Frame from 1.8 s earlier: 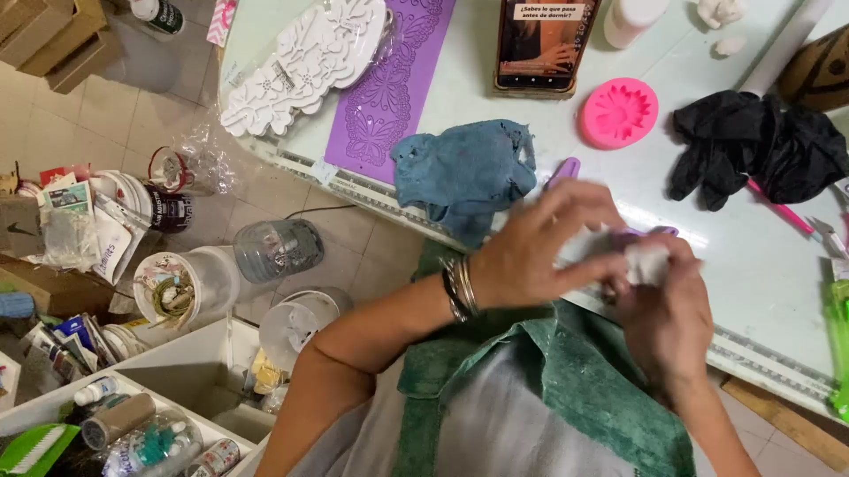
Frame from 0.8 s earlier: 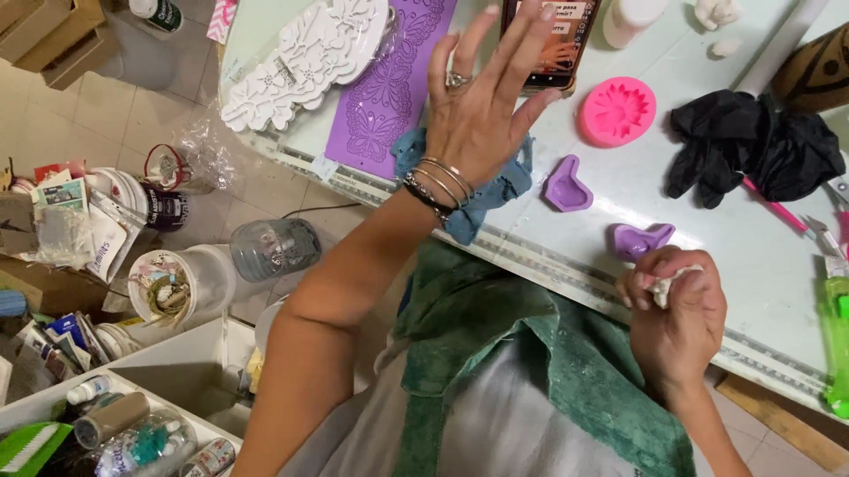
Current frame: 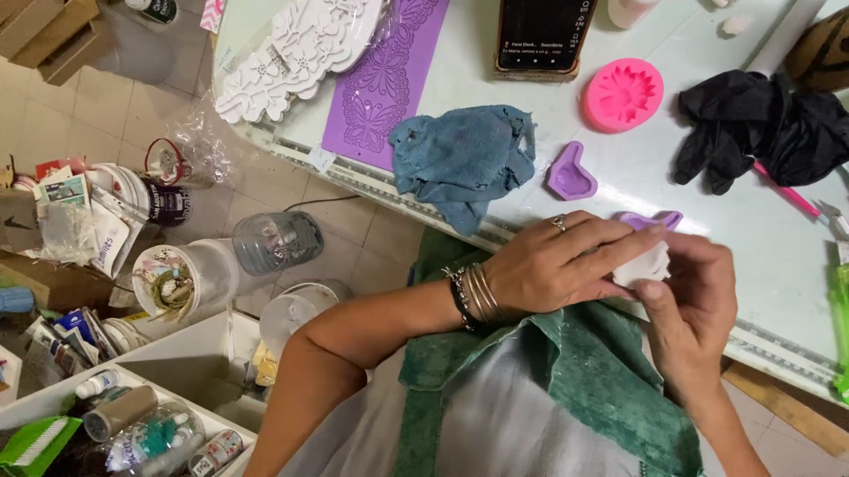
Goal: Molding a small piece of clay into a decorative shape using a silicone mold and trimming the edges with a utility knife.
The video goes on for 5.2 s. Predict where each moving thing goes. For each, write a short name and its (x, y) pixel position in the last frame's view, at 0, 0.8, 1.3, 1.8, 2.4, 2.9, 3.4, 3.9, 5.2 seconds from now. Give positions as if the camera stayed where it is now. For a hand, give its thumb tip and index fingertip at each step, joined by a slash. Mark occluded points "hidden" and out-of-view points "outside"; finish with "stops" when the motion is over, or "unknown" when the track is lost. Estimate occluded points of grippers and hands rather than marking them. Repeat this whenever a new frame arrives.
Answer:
larger piece of white clay: (643, 264) (625, 268) (608, 304) (634, 310) (742, 284) (669, 274) (655, 282) (649, 291) (641, 305)
small scrap of white clay: hidden hidden hidden (598, 297) (569, 249) (550, 216) stops
left hand: (634, 291)/(653, 236) (618, 266)/(622, 270) (630, 311)/(610, 310) (624, 299)/(606, 309) (558, 236)/(585, 199) (656, 317)/(680, 253) (652, 268)/(653, 258) (637, 312)/(653, 269) (631, 308)/(653, 276)
right hand: (651, 283)/(665, 241) (617, 290)/(646, 246) (606, 324)/(617, 307) (626, 315)/(628, 309) (739, 277)/(725, 278) (674, 276)/(681, 239) (632, 291)/(662, 269) (656, 292)/(646, 283) (652, 315)/(661, 299)

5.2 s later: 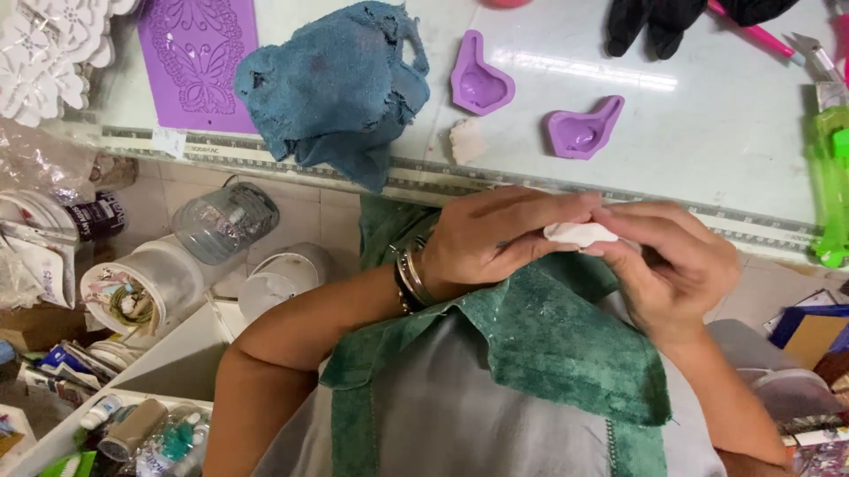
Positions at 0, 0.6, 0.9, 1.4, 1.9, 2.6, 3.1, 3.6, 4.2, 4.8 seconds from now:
larger piece of white clay: (578, 235) (577, 236) (581, 229) (579, 128) (573, 130) (590, 126) (580, 133) (586, 127) (581, 131) (587, 126)
left hand: (566, 243)/(581, 204) (574, 253)/(586, 214) (562, 242)/(574, 213) (544, 236)/(539, 225) (564, 144)/(561, 86) (555, 133)/(562, 114) (550, 131)/(563, 124) (539, 153)/(575, 118) (538, 151)/(559, 122) (566, 161)/(567, 117)
right hand: (595, 240)/(604, 217) (594, 245)/(610, 216) (602, 247)/(600, 232) (591, 130)/(604, 114) (579, 128)/(592, 117) (607, 141)/(612, 100) (592, 136)/(584, 127) (590, 152)/(598, 109) (580, 161)/(619, 83) (589, 120)/(604, 94)

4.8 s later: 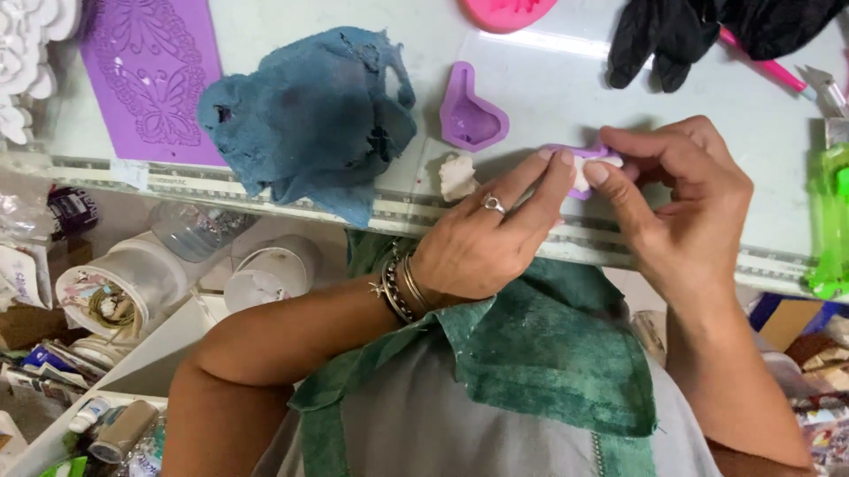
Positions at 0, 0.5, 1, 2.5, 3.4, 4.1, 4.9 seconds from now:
larger piece of white clay: (588, 170) (598, 164) (589, 166) (562, 175) (592, 167) (598, 158) (596, 161)
left hand: (564, 207)/(567, 163) (571, 217)/(583, 170) (569, 192)/(579, 171) (555, 151)/(550, 156) (576, 190)/(574, 171) (583, 196)/(580, 163) (573, 195)/(590, 165)
right hand: (590, 162)/(606, 134) (620, 187)/(630, 133) (627, 137)/(592, 160) (577, 181)/(581, 175) (604, 160)/(599, 150) (588, 175)/(611, 136) (631, 143)/(605, 147)

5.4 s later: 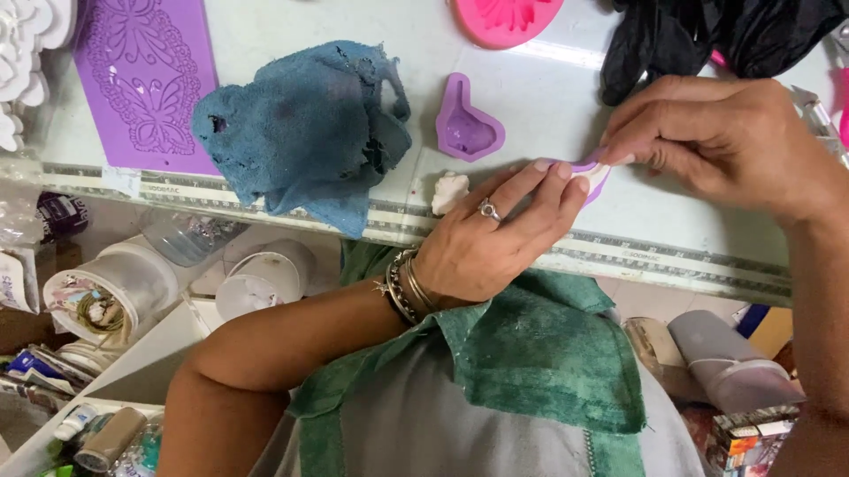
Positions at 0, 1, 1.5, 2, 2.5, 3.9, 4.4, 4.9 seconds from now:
larger piece of white clay: (592, 178) (575, 188) (575, 188) (575, 188) (573, 185) (571, 187) (569, 187) (582, 193)
small scrap of white clay: (450, 193) hidden hidden (448, 216) (444, 202) (390, 176) (483, 236) hidden
left hand: (553, 201)/(581, 184) (547, 216)/(548, 175) (440, 237)/(422, 188) (468, 222)/(451, 187) (501, 227)/(488, 183) (409, 193)/(403, 161) (480, 249)/(481, 224) (559, 216)/(561, 181)
right hand: (635, 161)/(604, 156) (693, 164)/(704, 172) (435, 227)/(448, 215) (523, 226)/(534, 213) (572, 204)/(579, 175) (586, 189)/(595, 195) (572, 198)/(592, 183) (579, 200)/(610, 186)

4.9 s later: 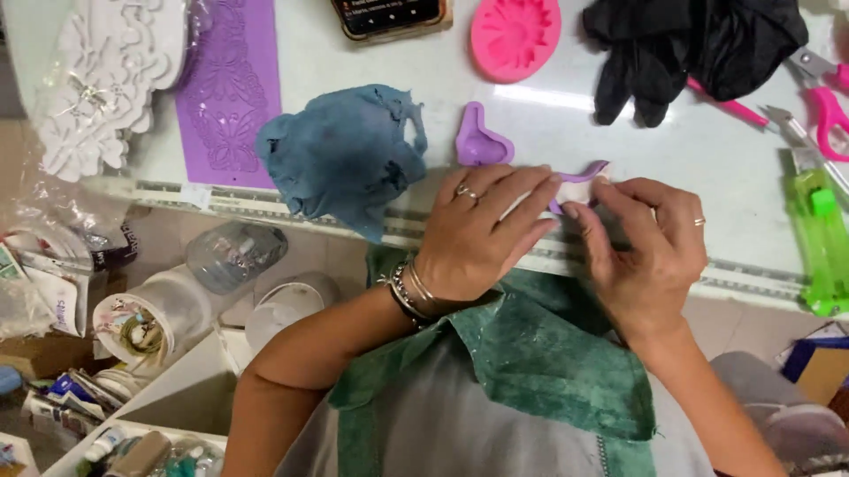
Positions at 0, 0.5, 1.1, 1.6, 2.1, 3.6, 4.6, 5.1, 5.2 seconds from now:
larger piece of white clay: (576, 191) (585, 185) (597, 179) (598, 190) (589, 184) hidden (576, 220) (572, 203) (573, 204)
small purple bird-shaped silicone mold: (573, 187) (593, 178) (584, 183) (587, 188) (581, 185) (585, 180) (572, 222) (570, 200) (569, 200)
left hand: (558, 213)/(557, 181) (576, 205)/(588, 176) (563, 207)/(585, 181) (559, 202)/(580, 184) (572, 205)/(595, 178) (480, 245)/(473, 200) (543, 237)/(538, 200) (568, 222)/(563, 185) (566, 224)/(567, 185)
right hand: (575, 200)/(600, 186) (597, 193)/(600, 195) (609, 187)/(610, 193) (624, 186)/(626, 195) (648, 189)/(642, 179) (498, 216)/(503, 217) (600, 193)/(597, 191) (580, 204)/(596, 181) (581, 201)/(596, 191)

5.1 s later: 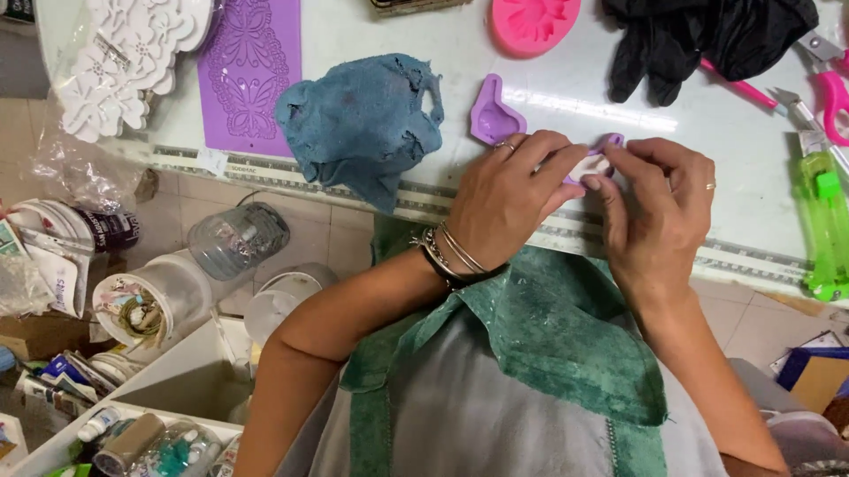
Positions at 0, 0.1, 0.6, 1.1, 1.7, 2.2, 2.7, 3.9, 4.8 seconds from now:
larger piece of white clay: (589, 167) (590, 169) (605, 209) (607, 230) (587, 219) (591, 219) hidden hidden hidden
left hand: (583, 189)/(581, 149) (581, 192)/(585, 149) (572, 228)/(591, 211) (580, 239)/(596, 228) (577, 222)/(575, 206) (561, 246)/(568, 220) (621, 258)/(618, 223) (496, 178)/(580, 76) (459, 212)/(520, 55)
right hand: (597, 168)/(614, 145) (598, 166)/(614, 156) (629, 211)/(634, 213) (611, 238)/(619, 219) (585, 250)/(591, 197) (602, 207)/(594, 203) (647, 161)/(682, 37) (649, 103)/(660, 124) (614, 237)/(721, 66)

